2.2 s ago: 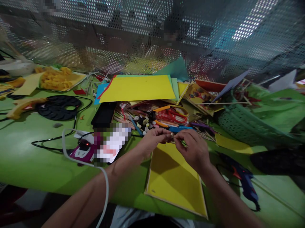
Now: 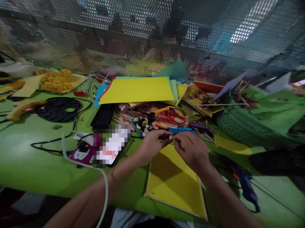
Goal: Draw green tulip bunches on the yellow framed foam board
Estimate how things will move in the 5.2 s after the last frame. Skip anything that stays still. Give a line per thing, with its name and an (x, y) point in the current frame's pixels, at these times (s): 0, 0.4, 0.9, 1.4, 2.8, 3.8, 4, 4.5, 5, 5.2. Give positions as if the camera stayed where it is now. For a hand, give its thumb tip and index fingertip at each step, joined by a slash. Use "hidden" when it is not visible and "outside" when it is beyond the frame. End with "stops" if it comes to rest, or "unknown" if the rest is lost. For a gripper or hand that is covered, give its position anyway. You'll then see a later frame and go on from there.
left hand: (180, 142)/(176, 138) (178, 140)/(177, 137) (176, 137)/(176, 134) (169, 139)/(176, 134) (171, 140)/(176, 136) (177, 139)/(177, 137) (178, 141)/(177, 137) (178, 140)/(176, 137) (177, 140)/(177, 136) (175, 138)/(176, 136)

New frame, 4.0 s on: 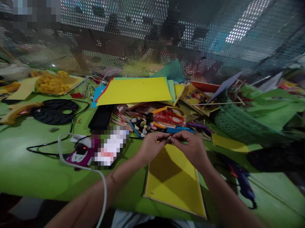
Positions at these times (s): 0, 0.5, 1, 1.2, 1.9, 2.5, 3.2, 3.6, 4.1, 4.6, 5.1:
left hand: (176, 140)/(175, 137) (176, 139)/(175, 136) (175, 139)/(175, 136) (173, 137)/(174, 136) (171, 137)/(174, 135) (170, 138)/(174, 136) (170, 138)/(174, 136) (171, 139)/(174, 137) (171, 139)/(173, 136) (170, 136)/(173, 134) (169, 140)/(172, 136)

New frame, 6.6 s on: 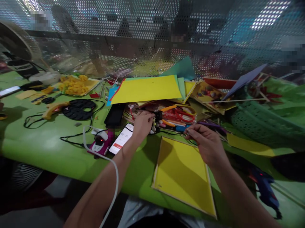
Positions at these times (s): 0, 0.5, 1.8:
left hand: (151, 118)/(157, 117) (180, 128)/(178, 132) (117, 196)/(123, 188)
right hand: (186, 130)/(188, 131) (183, 133)/(183, 132) (193, 138)/(192, 138)

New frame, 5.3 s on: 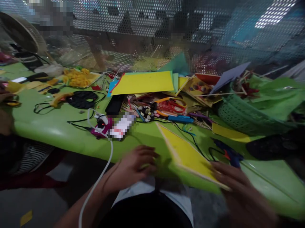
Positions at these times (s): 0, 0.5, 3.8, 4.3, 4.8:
yellow framed foam board: (190, 157) (166, 149) (164, 150) stops
left hand: (157, 169)/(159, 171) (143, 157)/(148, 145) (152, 128)/(153, 133) (154, 133)/(158, 127) (153, 134)/(157, 127)
right hand: (205, 178)/(197, 173) (189, 169)/(186, 156) unknown

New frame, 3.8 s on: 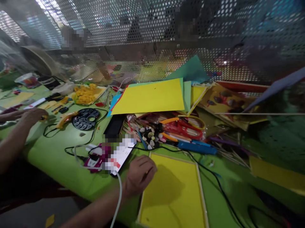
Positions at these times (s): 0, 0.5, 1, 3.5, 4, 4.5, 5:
left hand: (154, 167)/(156, 173) (159, 167)/(165, 159) (158, 167)/(163, 156) unknown

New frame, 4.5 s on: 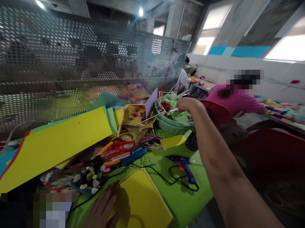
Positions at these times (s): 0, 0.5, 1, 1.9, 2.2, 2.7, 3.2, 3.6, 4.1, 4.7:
white marker pen: (174, 110) (179, 118) (170, 150) (151, 178) (171, 159) (165, 165) (165, 183) (163, 184) (164, 186) (166, 186)
translucent marker cap: hidden (181, 132) (163, 167) (143, 189) (135, 189) (121, 190) (108, 190) stops
right hand: (171, 109)/(172, 108) (176, 118)/(170, 120) (170, 152)/(167, 148) (146, 179)/(146, 179) (163, 157)/(166, 160) (166, 163)/(164, 161) (164, 182)/(162, 181) (161, 183)/(158, 180) (163, 185)/(159, 181) (165, 184)/(161, 182)

